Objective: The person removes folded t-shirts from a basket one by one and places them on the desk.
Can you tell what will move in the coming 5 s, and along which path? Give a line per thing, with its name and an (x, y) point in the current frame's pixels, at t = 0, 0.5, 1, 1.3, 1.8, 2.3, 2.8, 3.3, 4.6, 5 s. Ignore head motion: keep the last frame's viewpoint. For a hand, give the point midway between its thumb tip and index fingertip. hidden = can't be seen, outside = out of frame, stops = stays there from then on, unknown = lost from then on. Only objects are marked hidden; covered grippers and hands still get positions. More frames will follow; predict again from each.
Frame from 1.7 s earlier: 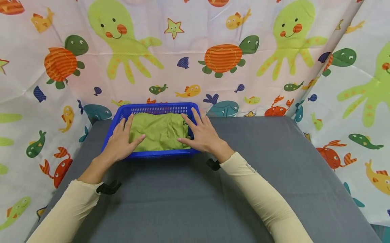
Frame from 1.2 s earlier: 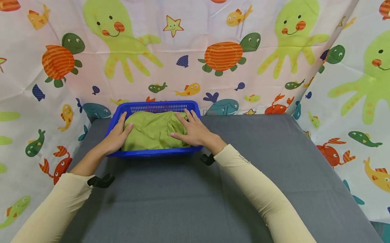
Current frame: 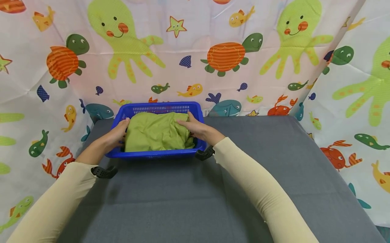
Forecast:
green folded t-shirt: (158, 132) (158, 132) (158, 131) (158, 131) (158, 132) (157, 131) (156, 128) (158, 126) (180, 116) (194, 115)
left hand: (131, 118) (132, 118) (142, 121) (144, 127) (144, 128) (142, 124) (141, 121) (140, 117) (160, 108) (173, 107)
right hand: (185, 115) (181, 118) (176, 121) (175, 124) (173, 125) (174, 121) (175, 117) (177, 111) (201, 101) (213, 102)

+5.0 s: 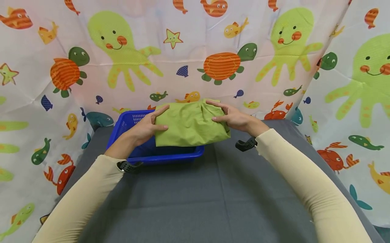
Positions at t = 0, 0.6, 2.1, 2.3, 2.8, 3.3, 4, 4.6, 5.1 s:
green folded t-shirt: (191, 124) (209, 125) (241, 129) (242, 130) (243, 133) (243, 137) stops
left hand: (171, 116) (189, 116) (223, 112) (222, 110) (220, 109) (219, 113) (219, 113) (221, 119) (201, 122)
right hand: (210, 110) (228, 112) (259, 111) (260, 111) (261, 113) (258, 117) (262, 117) (248, 115) (230, 119)

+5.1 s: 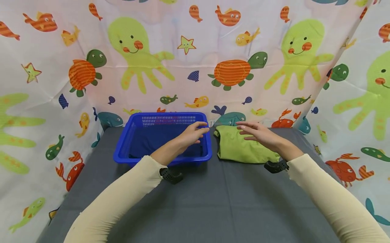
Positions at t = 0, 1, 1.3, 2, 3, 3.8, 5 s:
navy blue folded t-shirt: (163, 140) (163, 140) (163, 140) (163, 140) (166, 141) (166, 140) (166, 132)
left hand: (210, 126) (156, 132) (142, 128) (145, 128) (153, 132) (150, 132) (145, 123)
right hand: (239, 125) (199, 129) (190, 129) (189, 128) (184, 132) (184, 131) (189, 123)

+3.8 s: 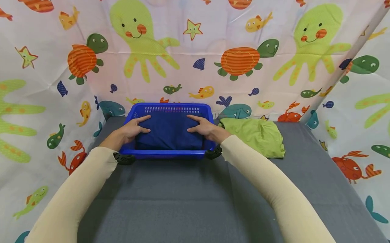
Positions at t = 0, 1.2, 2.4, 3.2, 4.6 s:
navy blue folded t-shirt: (169, 132) (171, 122) (193, 123) (224, 128) (271, 145)
left hand: (153, 123) (148, 114) (164, 117) (192, 120) (244, 140)
right hand: (188, 123) (194, 115) (218, 114) (246, 118) (287, 138)

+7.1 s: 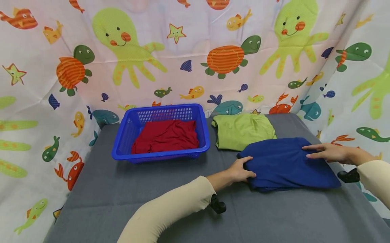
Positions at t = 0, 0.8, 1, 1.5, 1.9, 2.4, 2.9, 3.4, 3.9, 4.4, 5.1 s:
left hand: (255, 166) (231, 159) (224, 150) (201, 137) (186, 135) (169, 132) (153, 127) (147, 126) (146, 130) (151, 136) (156, 137)
right hand: (305, 152) (280, 137) (268, 139) (241, 138) (222, 132) (202, 129) (184, 126) (182, 125) (182, 128) (181, 131) (180, 135)

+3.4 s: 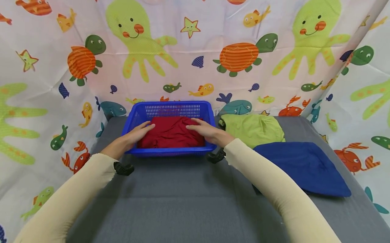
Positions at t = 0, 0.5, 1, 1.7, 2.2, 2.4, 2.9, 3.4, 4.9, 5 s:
red folded t-shirt: (172, 132) (173, 132) (174, 132) (172, 134) (169, 129) (170, 127) (175, 124) (181, 125) (214, 150) (215, 153)
left hand: (154, 122) (154, 125) (158, 132) (163, 134) (157, 125) (156, 123) (156, 120) (160, 120) (186, 145) (188, 148)
right hand: (190, 123) (190, 126) (189, 128) (187, 132) (188, 122) (191, 120) (197, 114) (205, 113) (239, 136) (240, 140)

